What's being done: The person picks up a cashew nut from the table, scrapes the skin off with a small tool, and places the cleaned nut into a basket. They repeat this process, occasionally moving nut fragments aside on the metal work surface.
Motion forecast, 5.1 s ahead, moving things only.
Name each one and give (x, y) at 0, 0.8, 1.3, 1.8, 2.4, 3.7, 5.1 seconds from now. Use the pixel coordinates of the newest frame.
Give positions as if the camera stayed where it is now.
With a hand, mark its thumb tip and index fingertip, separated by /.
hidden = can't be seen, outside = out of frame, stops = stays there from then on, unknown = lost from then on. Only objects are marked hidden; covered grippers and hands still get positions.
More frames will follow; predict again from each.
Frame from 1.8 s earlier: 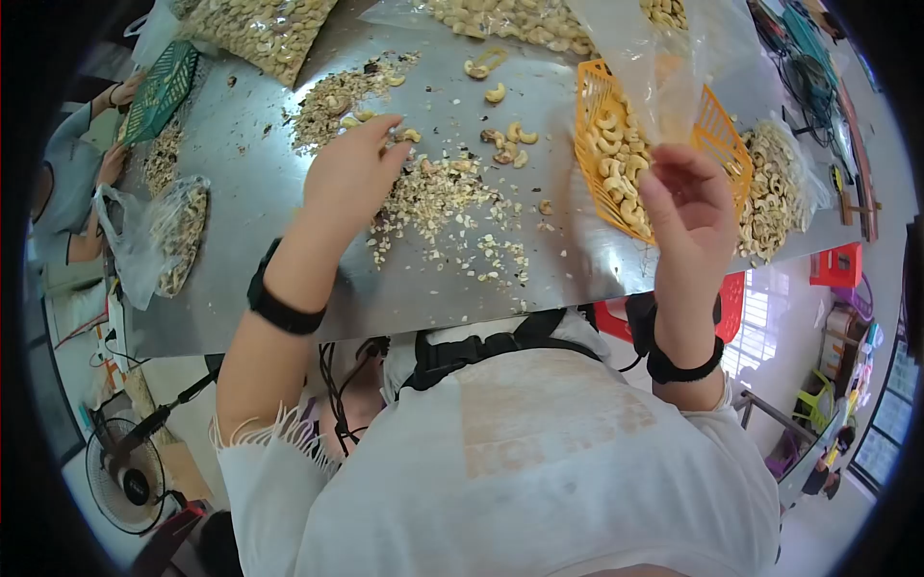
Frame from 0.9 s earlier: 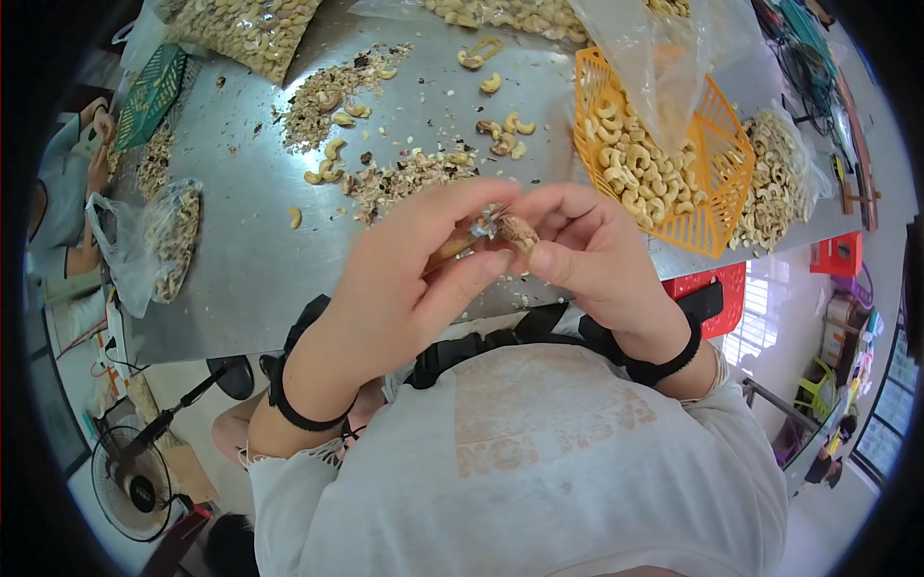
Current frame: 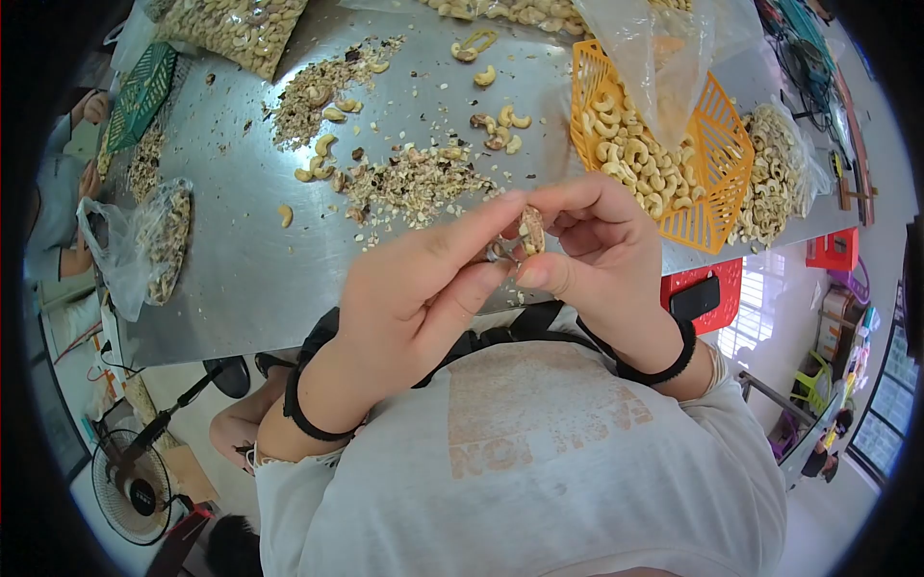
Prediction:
cashew nut with patchy brown skin: (531, 231) (518, 227) (515, 214) (520, 221) (517, 224) (501, 207) (509, 208)
small wooden-handled metal scraping tool: (498, 250) (489, 239) (479, 226) (490, 238) (467, 233) (450, 202) (485, 221)
left hand: (488, 269)/(523, 204) (474, 259)/(502, 197) (456, 250)/(474, 194) (475, 263)/(496, 199) (475, 264)/(484, 202) (439, 208)/(438, 151) (477, 244)/(493, 181)
right hand: (518, 277)/(531, 205) (512, 267)/(516, 197) (520, 255)/(506, 188) (520, 258)/(521, 189) (528, 257)/(527, 201) (512, 231)/(512, 205) (511, 231)/(510, 192)

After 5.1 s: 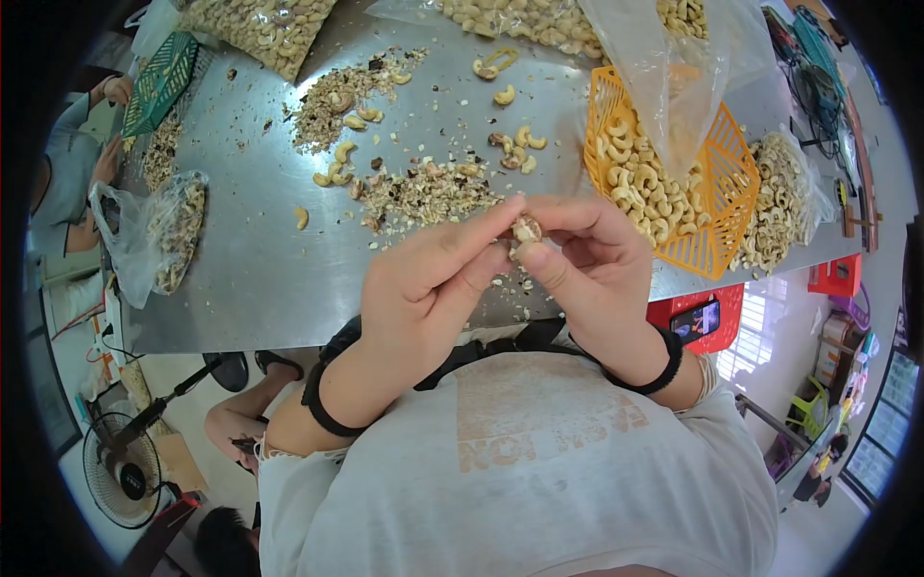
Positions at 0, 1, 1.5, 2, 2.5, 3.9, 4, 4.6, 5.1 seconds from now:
cashew nut with patchy brown skin: (527, 232) (525, 230) (526, 227) (521, 228) (522, 230) (517, 216) (516, 219) (519, 239) (523, 211)
left hand: (494, 263)/(514, 206) (489, 261)/(511, 210) (490, 267)/(507, 200) (488, 259)/(508, 206) (478, 254)/(502, 204) (487, 261)/(479, 168) (490, 273)/(489, 179) (483, 283)/(510, 230) (490, 259)/(512, 211)
right hand: (528, 253)/(529, 217) (531, 251)/(526, 212) (541, 234)/(531, 194) (527, 247)/(534, 211) (540, 249)/(539, 215) (534, 249)/(539, 188) (535, 255)/(540, 194) (535, 266)/(541, 230) (524, 249)/(539, 212)

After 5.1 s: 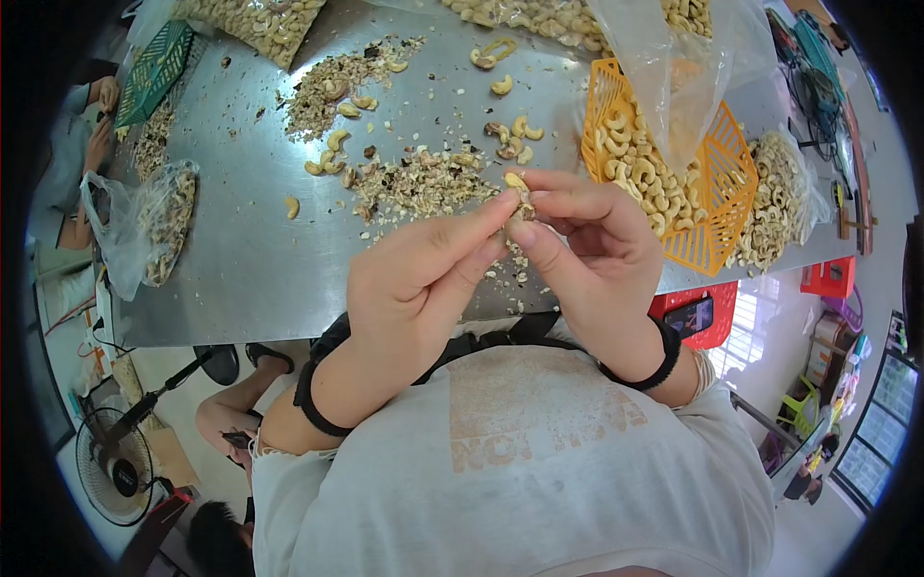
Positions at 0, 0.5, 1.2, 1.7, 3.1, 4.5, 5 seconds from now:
cashew nut with patchy brown skin: (521, 199) (525, 204) (516, 219) (518, 225) (510, 211) (524, 215) (528, 210)
small wooden-handled metal scraping tool: (489, 238) (484, 228) (492, 227) (490, 251) (482, 214) (491, 238) (503, 241)
left hand: (486, 248)/(510, 199) (480, 246)/(494, 187) (483, 254)/(504, 179) (484, 268)/(503, 189) (469, 243)/(485, 182) (483, 264)/(499, 198) (483, 265)/(505, 199)
right hand: (522, 239)/(538, 200) (538, 240)/(546, 205) (529, 253)/(539, 219) (531, 263)/(540, 227) (518, 247)/(524, 184) (526, 258)/(529, 175) (527, 251)/(538, 168)

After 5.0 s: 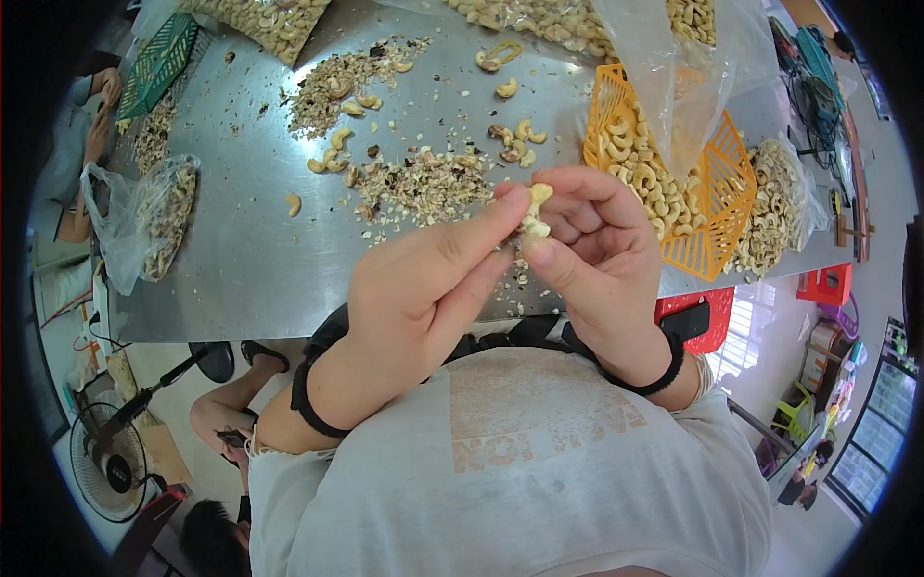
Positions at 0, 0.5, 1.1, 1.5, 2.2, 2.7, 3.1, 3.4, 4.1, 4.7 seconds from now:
cashew nut with patchy brown skin: (536, 212) (524, 210) (519, 229) (522, 233) (523, 209) (517, 220) (522, 213) (520, 212) (522, 213) (532, 228)
small wooden-handled metal scraping tool: (510, 242) (493, 233) (489, 236) (500, 242) (488, 240) (488, 234) (487, 229) (481, 216) (484, 229) hidden
left hand: (489, 265)/(513, 201) (488, 256)/(502, 183) (475, 265)/(503, 197) (474, 263)/(514, 200) (489, 262)/(501, 185) (471, 242)/(502, 186) (485, 250)/(500, 185) (471, 241)/(487, 182) (482, 252)/(493, 179) (488, 260)/(522, 201)
right hand: (534, 252)/(546, 172) (538, 245)/(532, 171) (527, 271)/(525, 195) (524, 273)/(526, 197) (544, 232)/(521, 169) (536, 248)/(525, 177) (544, 235)/(522, 169) (541, 235)/(515, 177) (538, 233)/(511, 186) (529, 253)/(528, 199)

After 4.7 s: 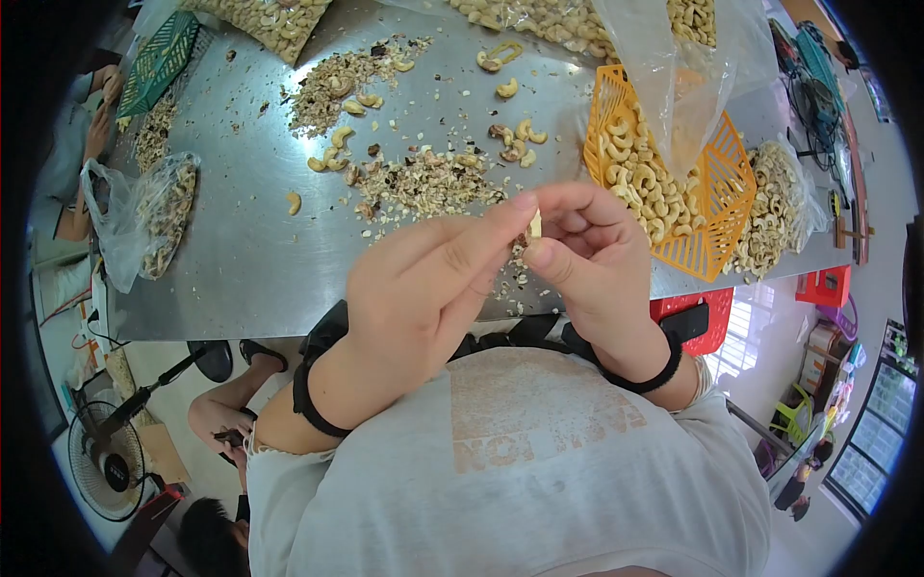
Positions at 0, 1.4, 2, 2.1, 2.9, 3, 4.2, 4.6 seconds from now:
cashew nut with patchy brown skin: (533, 226) (520, 242) (532, 227) (534, 228) (530, 240) (530, 240) (507, 243) (502, 242)
small wooden-handled metal scraping tool: hidden hidden (505, 247) (515, 248) hidden hidden (452, 223) (436, 239)
left hand: (489, 258)/(524, 199) (473, 251)/(514, 202) (490, 268)/(520, 205) (477, 262)/(520, 209) (477, 259)/(517, 212) (476, 257)/(517, 212) (477, 234)/(488, 212) (479, 241)/(473, 237)
right hand: (530, 252)/(530, 197) (529, 284)/(525, 208) (532, 251)/(524, 185) (529, 256)/(525, 189) (522, 267)/(523, 216) (522, 267)/(523, 216) (506, 265)/(504, 235) (503, 269)/(503, 212)

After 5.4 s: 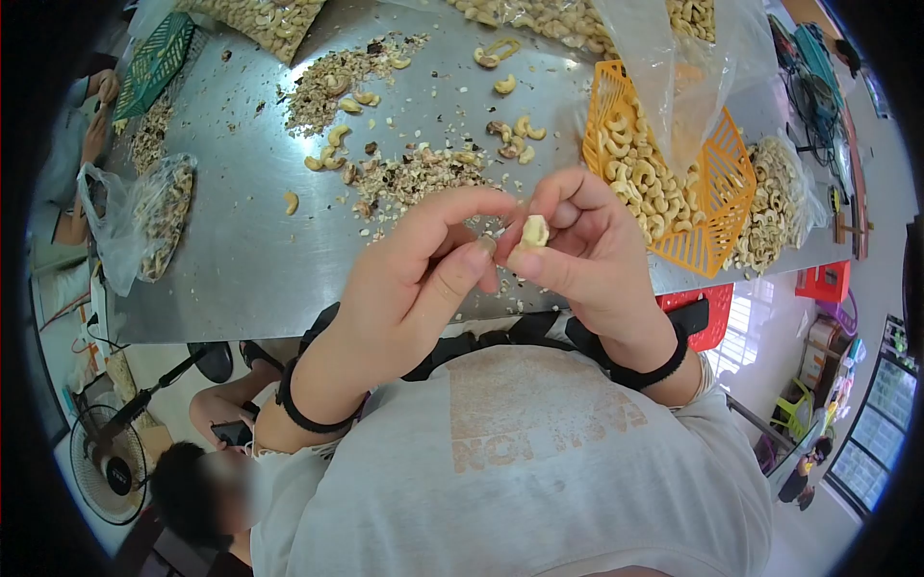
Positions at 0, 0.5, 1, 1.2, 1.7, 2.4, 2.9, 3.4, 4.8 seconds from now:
cashew nut with patchy brown skin: (534, 232) (527, 236) (529, 241) (525, 244) (529, 246) (527, 247) (529, 242) (528, 248) (522, 265)
small wooden-handled metal scraping tool: (484, 245) (498, 251) (495, 254) (500, 259) (503, 259) (500, 257) (498, 253) (495, 253) (491, 261)
left hand: (479, 254)/(505, 208) (492, 275)/(515, 204) (482, 277)/(510, 219) (484, 275)/(514, 217) (482, 283)/(510, 227) (481, 279)/(510, 219) (489, 276)/(518, 210) (488, 273)/(513, 215) (469, 277)/(498, 223)
right hand: (524, 259)/(543, 214) (527, 269)/(540, 214) (529, 273)/(541, 218) (525, 276)/(537, 221) (533, 276)/(535, 221) (529, 276)/(536, 229) (525, 270)/(529, 221) (525, 279)/(530, 230) (524, 290)/(525, 245)

